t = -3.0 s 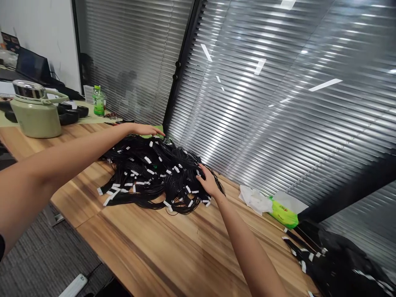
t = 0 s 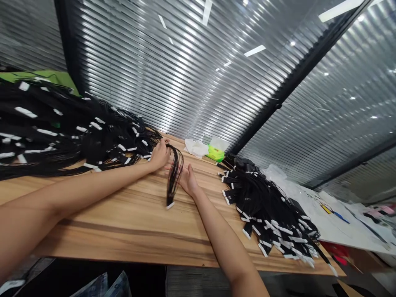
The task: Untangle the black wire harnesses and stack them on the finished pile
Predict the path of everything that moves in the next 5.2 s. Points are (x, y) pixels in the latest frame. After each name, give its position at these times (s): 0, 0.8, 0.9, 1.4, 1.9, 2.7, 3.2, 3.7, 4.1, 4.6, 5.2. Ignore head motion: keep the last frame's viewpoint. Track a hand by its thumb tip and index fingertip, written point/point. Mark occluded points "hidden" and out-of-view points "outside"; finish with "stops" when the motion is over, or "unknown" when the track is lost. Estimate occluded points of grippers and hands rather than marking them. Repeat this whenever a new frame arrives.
black wire harness with white connectors: (175, 167) (181, 156) (180, 159) (180, 161) (176, 165) (174, 161) (171, 163) (165, 163) (165, 165) (165, 164) (180, 159)
left hand: (172, 145)/(170, 140) (176, 164)/(178, 165) (178, 172)/(178, 176) (178, 169)/(175, 174) (177, 176)/(177, 178) (175, 173)/(177, 175) (176, 169)/(177, 179) (170, 173)/(179, 173) (171, 177)/(175, 181) (173, 175)/(172, 179) (171, 168)/(173, 170)
right hand: (190, 160)/(171, 165) (186, 163)/(182, 168) (184, 164)/(180, 169) (186, 174)/(186, 172) (180, 174)/(177, 177) (178, 172)/(174, 176) (178, 172)/(173, 177) (178, 172)/(171, 175) (172, 175)/(170, 180) (171, 176)/(167, 181) (183, 170)/(180, 175)

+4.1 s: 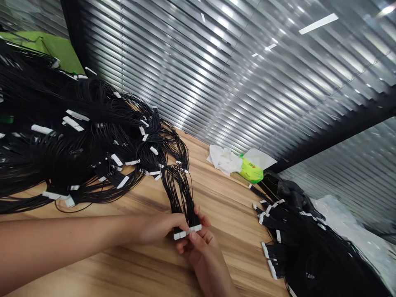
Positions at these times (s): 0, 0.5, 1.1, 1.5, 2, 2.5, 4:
black wire harness with white connectors: (181, 199) (181, 199) (205, 190) (202, 190) (212, 189) (210, 189) (200, 188)
left hand: (189, 230)/(196, 237) (193, 232)/(191, 241) (191, 209)/(194, 210) (190, 207)/(193, 210) (193, 212)/(180, 206) (185, 204)/(193, 193) (187, 198)/(189, 200)
right hand: (192, 230)/(186, 232) (189, 230)/(180, 229) (210, 216)/(204, 218) (206, 218)/(200, 220) (214, 215)/(210, 218) (211, 218)/(207, 224) (207, 220)/(201, 225)

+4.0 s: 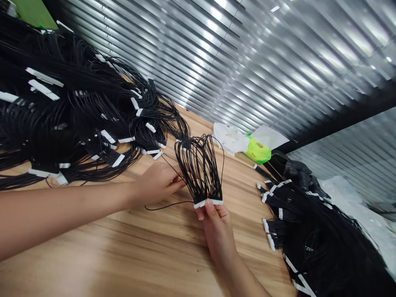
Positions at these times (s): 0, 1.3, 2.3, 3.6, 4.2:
black wire harness with white connectors: (200, 167) (208, 166) (212, 166) (219, 160) (228, 163)
left hand: (186, 178)/(189, 180) (182, 181)/(195, 185) (194, 184)/(196, 182) (191, 181)/(173, 185) (190, 173)/(194, 174)
right hand: (207, 200)/(201, 204) (213, 197)/(209, 202) (215, 196)/(211, 203) (226, 188)/(221, 194) (229, 196)/(223, 196)

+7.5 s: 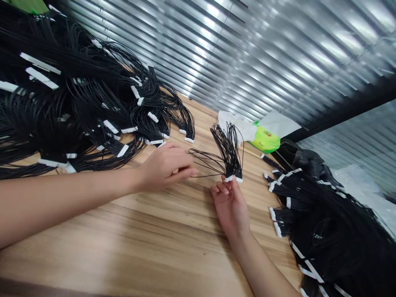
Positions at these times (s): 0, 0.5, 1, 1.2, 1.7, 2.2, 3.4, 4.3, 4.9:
black wire harness with white connectors: (226, 151) (243, 150) (184, 166) (186, 167) (183, 167) (205, 157) (215, 156) (210, 157) (229, 149)
left hand: (196, 170)/(186, 174) (198, 172)/(200, 177) (197, 168)/(201, 172) (195, 167)/(198, 167) (198, 179)/(203, 184) (198, 169)/(203, 162) (195, 171)/(207, 176) (200, 176)/(197, 174) (193, 155)/(187, 167)
right hand: (233, 175)/(230, 181) (237, 184)/(232, 181) (210, 192)/(206, 193) (208, 191)/(205, 196) (205, 192)/(200, 201) (216, 185)/(213, 188) (222, 181)/(217, 185) (215, 183)/(210, 186) (236, 178)/(233, 183)

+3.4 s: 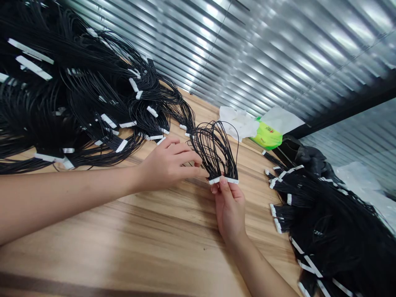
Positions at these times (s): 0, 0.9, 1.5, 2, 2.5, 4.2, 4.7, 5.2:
black wire harness with white connectors: (216, 152) (211, 153) (230, 145) (231, 147) (209, 152) (187, 169) (179, 170) (182, 165)
left hand: (195, 167)/(207, 172) (201, 172)/(197, 170) (193, 150)/(187, 163) (197, 153)/(190, 166) (182, 153)/(192, 149) unknown
right hand: (222, 178)/(218, 182) (216, 179)/(211, 182) (237, 174)/(233, 180) (233, 178)/(228, 186) (221, 182)/(217, 188) (217, 192)/(212, 191) (208, 194)/(204, 200) (205, 192)/(199, 196)

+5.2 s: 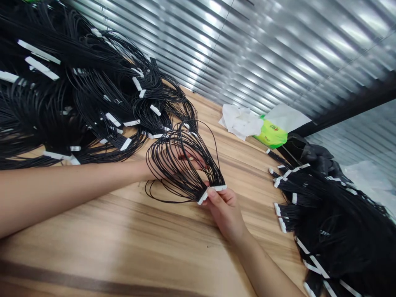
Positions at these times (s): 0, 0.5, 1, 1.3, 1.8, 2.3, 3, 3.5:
black wire harness with white connectors: (185, 163) (202, 154) (219, 148) (218, 148) (211, 150) (219, 147) (251, 145) (238, 152)
right hand: (208, 189)/(203, 194) (218, 184)/(213, 185) (228, 176)/(225, 180) (226, 176)/(223, 180) (220, 178)/(214, 178) (230, 174)/(227, 177) (245, 179)/(239, 176) (237, 186)/(227, 185)

